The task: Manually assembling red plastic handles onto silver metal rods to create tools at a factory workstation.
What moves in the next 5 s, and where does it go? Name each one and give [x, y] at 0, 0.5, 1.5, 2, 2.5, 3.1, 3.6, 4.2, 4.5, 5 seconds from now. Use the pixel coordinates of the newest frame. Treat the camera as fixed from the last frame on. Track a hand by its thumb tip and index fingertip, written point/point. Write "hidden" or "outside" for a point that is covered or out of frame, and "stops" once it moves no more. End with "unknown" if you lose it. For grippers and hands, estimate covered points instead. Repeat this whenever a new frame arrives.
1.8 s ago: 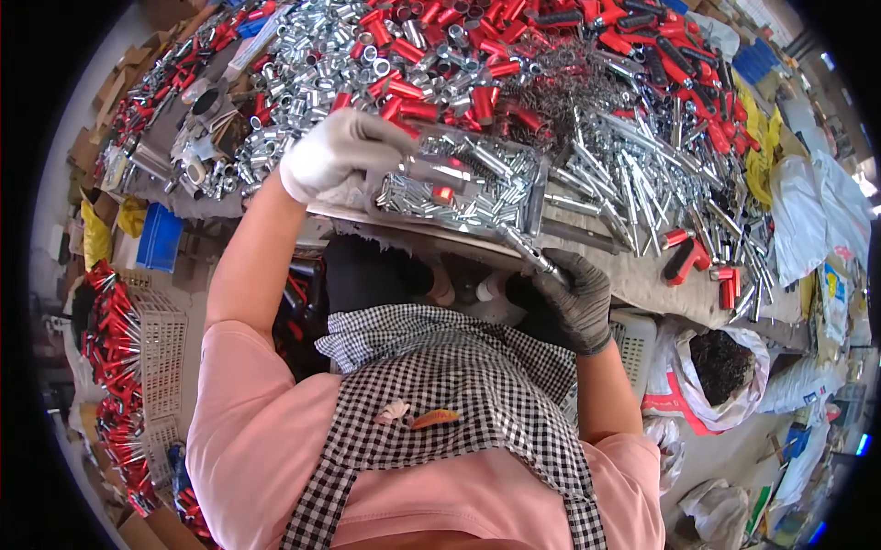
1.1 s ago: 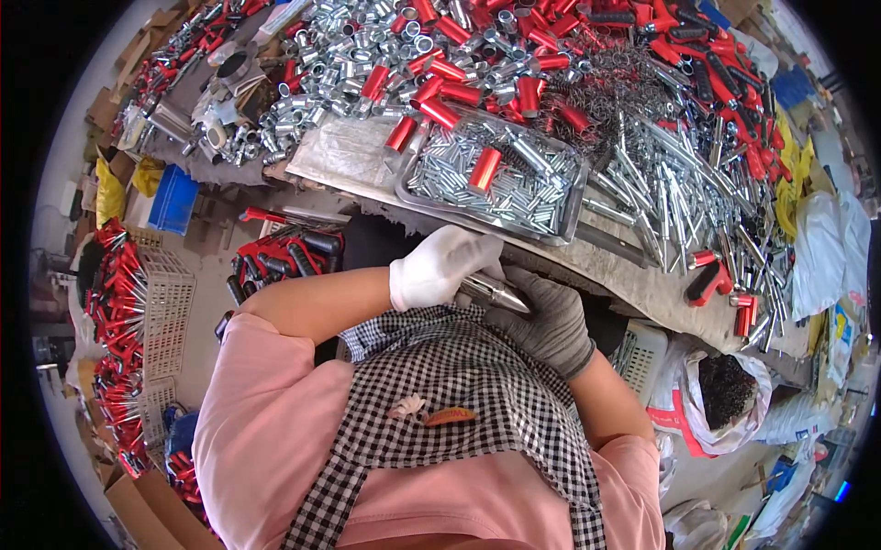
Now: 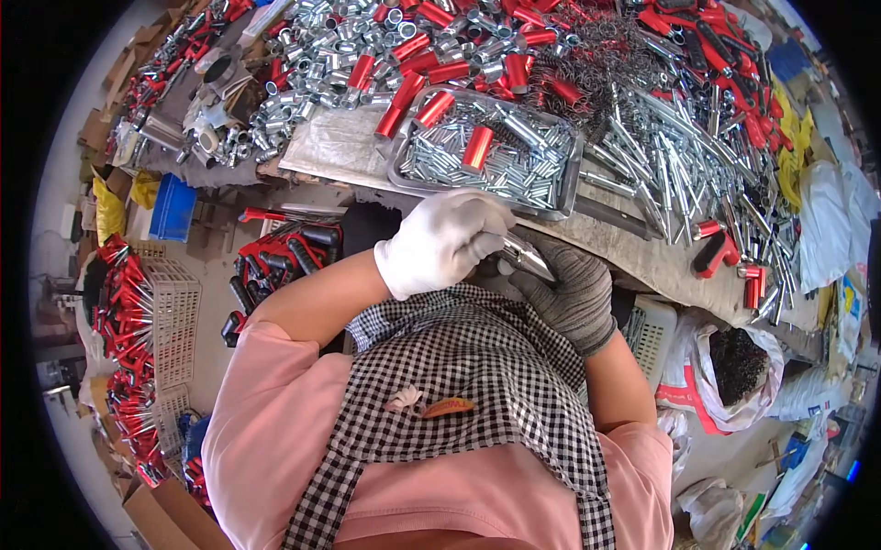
silver rod with spring and sleeve: hidden hidden [488, 258] hidden hidden [521, 270] [506, 277] [504, 303] [465, 300] [450, 327]
silver barrel tube: [524, 257] [520, 261] [521, 271] [498, 280] [498, 266] [489, 235] [489, 237] [493, 255] [454, 256] [455, 291]
red metal sleeve: [434, 109] [434, 109] [434, 109] [434, 109] [434, 109] [442, 103] [450, 167] [470, 203] [435, 199] [455, 227]
left hand: [504, 244]/[494, 234] [491, 250]/[486, 243] [490, 253]/[492, 250] [481, 293]/[475, 262] [480, 267]/[487, 251] [450, 114]/[431, 79] [443, 151]/[459, 134] [466, 192]/[486, 170] [439, 167]/[470, 170] [475, 243]/[486, 248]
right hand: [514, 276]/[525, 234] [515, 285]/[527, 245] [511, 293]/[529, 247] [511, 298]/[519, 262] [517, 299]/[516, 256] [514, 285]/[518, 239] [518, 279]/[489, 254] [511, 268]/[482, 250] [461, 267]/[458, 240] [525, 158]/[541, 143]

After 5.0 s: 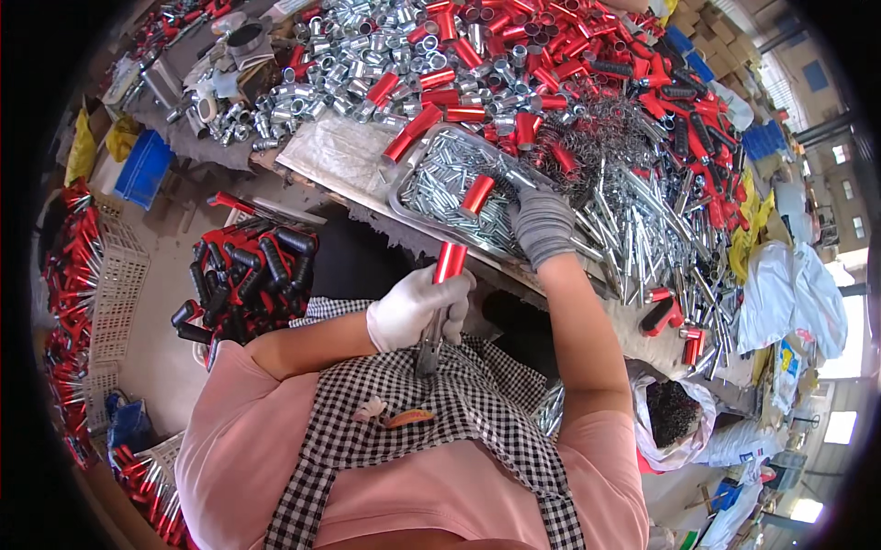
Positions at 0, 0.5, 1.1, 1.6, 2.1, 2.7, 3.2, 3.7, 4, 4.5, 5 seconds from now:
silver rod with spring and sleeve: [428, 357] hidden hidden hidden hidden hidden [373, 243] [377, 233] [382, 229] [390, 223] [402, 175]
silver barrel tube: [436, 324] hidden hidden hidden hidden hidden hidden hidden hidden hidden [440, 222]
red metal sleeve: [449, 265] [471, 264] [499, 286] [492, 262] [493, 276] [476, 320] [480, 309] [482, 300] [467, 329] [482, 304] [476, 265]
red and black pistol-grip handle: hidden hidden hidden hidden [684, 265] [550, 352] [525, 364] [529, 359] [528, 344] [517, 360] [534, 313]
dark coil spring: hidden hidden [545, 291] [538, 259] [540, 278] hidden hidden hidden hidden hidden hidden
left hand: [465, 283]/[469, 288] [486, 300]/[475, 297] [496, 302]/[502, 282] [506, 272]/[504, 254] [500, 290]/[498, 270] [454, 333]/[454, 312] [452, 295]/[446, 286] [449, 303]/[445, 280] [435, 330]/[428, 312] [452, 279]/[450, 267] [420, 173]/[437, 180]
right hand: [511, 209]/[527, 198] [569, 210]/[564, 200] [541, 299]/[543, 256] [702, 168]/[712, 173] [712, 256]/[695, 232] [541, 364]/[536, 329] [519, 345]/[498, 324] [513, 353]/[509, 322] [509, 349]/[504, 314] [504, 351]/[498, 312] [508, 319]/[509, 294]

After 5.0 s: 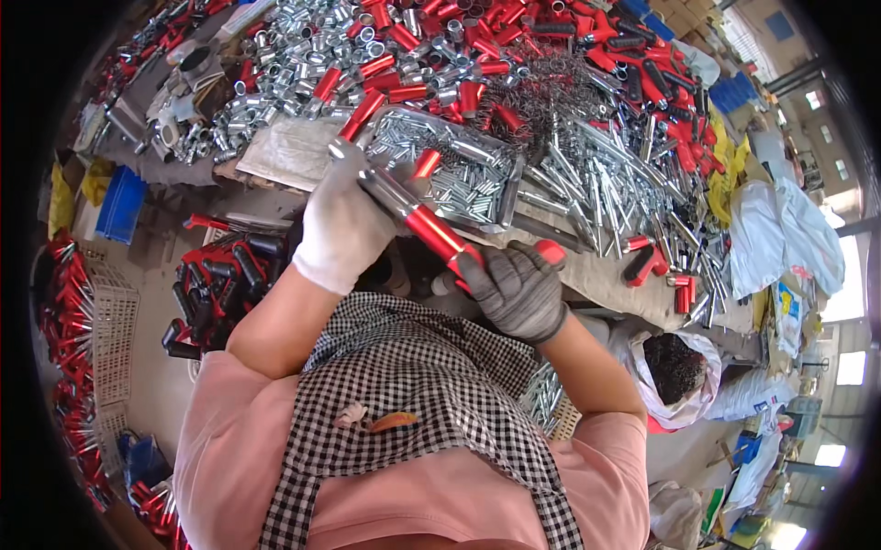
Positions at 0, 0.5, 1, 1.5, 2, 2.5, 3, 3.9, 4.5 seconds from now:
silver rod with spring and sleeve: [344, 153] [405, 199] [410, 256] [408, 246] [417, 243] hidden hidden hidden hidden
red and black pistol-grip handle: [496, 268] [414, 329] [370, 312] [338, 299] [337, 311] hidden hidden hidden hidden
narrow silver nozzle tube: hidden hidden hidden hidden hidden [396, 250] [392, 245] [439, 236] [445, 250]
left hand: [361, 148]/[379, 153] [442, 256]/[414, 265] [420, 299]/[406, 276] [411, 258]/[416, 263] [430, 254]/[443, 243] [418, 273]/[417, 239] [395, 270]/[397, 245] [410, 287]/[400, 269] [414, 296]/[404, 273]
right hand: [474, 282]/[466, 252] [428, 329]/[390, 273] [393, 301]/[383, 274] [602, 168]/[619, 169] [630, 163]/[639, 165] [413, 247]/[392, 227] [346, 117]/[357, 91] [424, 254]/[411, 195] [414, 258]/[401, 197]

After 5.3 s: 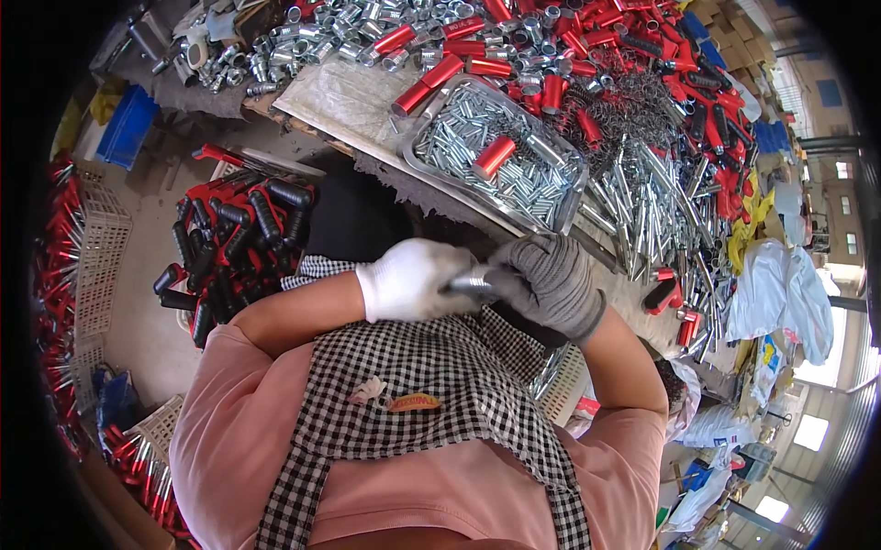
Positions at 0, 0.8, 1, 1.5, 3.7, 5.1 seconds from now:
red metal sleeve: hidden [477, 275] hidden hidden [269, 219] hidden
red and black pistol-grip handle: hidden [509, 315] [491, 315] [474, 312] [277, 289] hidden
narrow silver nozzle tube: hidden [426, 231] hidden hidden [233, 143] hidden
silver threaded collar: [478, 282] [439, 242] hidden hidden [244, 169] hidden
left hand: [466, 308]/[460, 278] [461, 251]/[469, 252] [484, 273]/[492, 275] [485, 261]/[498, 267] [277, 208]/[278, 200] [437, 207]/[440, 195]
right hand: [491, 284]/[493, 259] [505, 308]/[494, 291] [491, 298]/[484, 291] [487, 270]/[484, 260] [376, 217]/[341, 229] [583, 237]/[596, 227]

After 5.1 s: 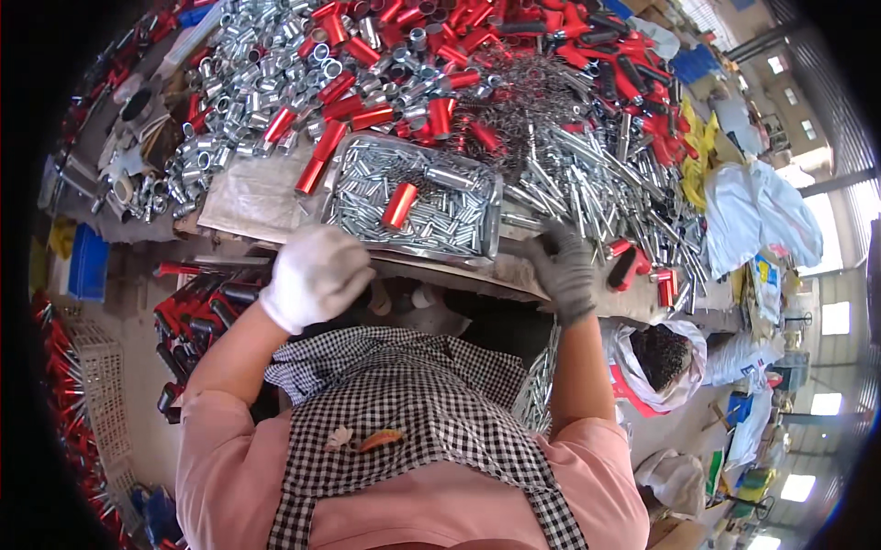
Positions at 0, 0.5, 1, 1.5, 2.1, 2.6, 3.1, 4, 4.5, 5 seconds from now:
long silver rod: hidden [581, 226] [551, 265] [482, 322] [470, 303] [458, 317] [516, 272] [476, 314] [497, 278] [540, 277]
short silver sleeve: hidden hidden [428, 151] [411, 223] [406, 255] [449, 314] [524, 300] [494, 320] [520, 295] [562, 297]
small coil spring: hidden hidden hidden hidden hidden hidden hidden [469, 313] [494, 275] [535, 273]
left hand: [364, 274]/[361, 263] [451, 184]/[464, 177] [433, 164]/[434, 133] [388, 233]/[419, 207] [396, 247]/[398, 219] [452, 329]/[457, 305] [429, 140]/[403, 113] [457, 330]/[472, 306] [475, 259]/[500, 218] [591, 198]/[592, 176]
right hand: [524, 246]/[536, 231] [584, 244]/[596, 230] [583, 299]/[577, 273] [500, 299]/[489, 285] [480, 298]/[444, 313] [453, 342]/[449, 266] [540, 272]/[499, 270] [461, 343]/[482, 275] [497, 303]/[494, 279] [548, 296]/[543, 278]

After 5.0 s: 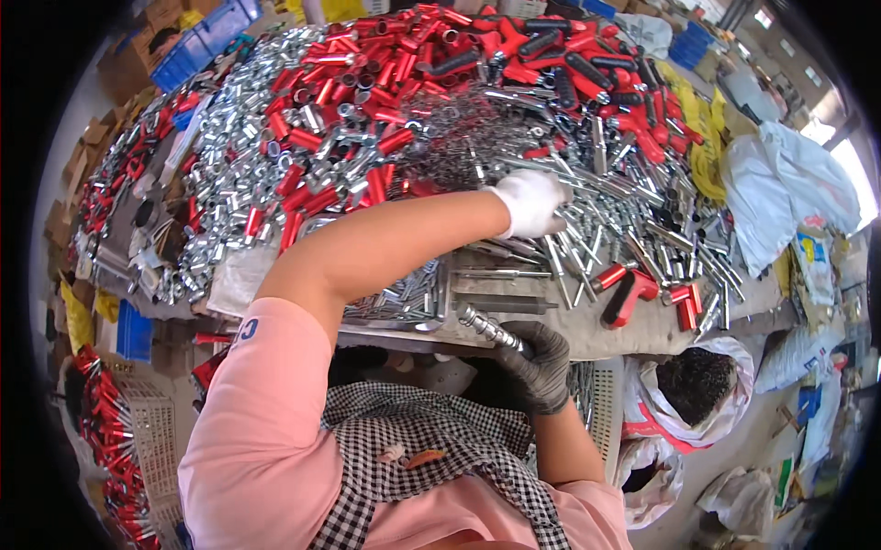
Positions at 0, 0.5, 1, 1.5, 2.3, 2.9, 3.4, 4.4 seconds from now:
long silver rod: [493, 331] [523, 318] [531, 333] [507, 359] [419, 408] hidden hidden hidden
short silver sleeve: [522, 349] [545, 340] [548, 356] [534, 379] [437, 411] hidden hidden hidden
silver barrel tube: hidden hidden hidden [435, 315] [363, 394] [386, 371] [398, 363] [403, 397]
small coil spring: [487, 329] [521, 315] [529, 329] [503, 355] [412, 407] hidden hidden hidden
left hand: [559, 227]/[559, 201] [592, 193]/[594, 176] [589, 183]/[591, 169] [394, 283]/[416, 274] [320, 380]/[337, 370] [363, 332]/[361, 333] [330, 273]/[339, 256] [368, 404]/[360, 399]
right hand: [499, 352]/[502, 331] [526, 335]/[529, 315] [530, 353]/[536, 336] [508, 385]/[522, 358] [408, 425]/[412, 401] [390, 401]/[394, 372] [403, 394]/[408, 363] [399, 413]/[403, 380]

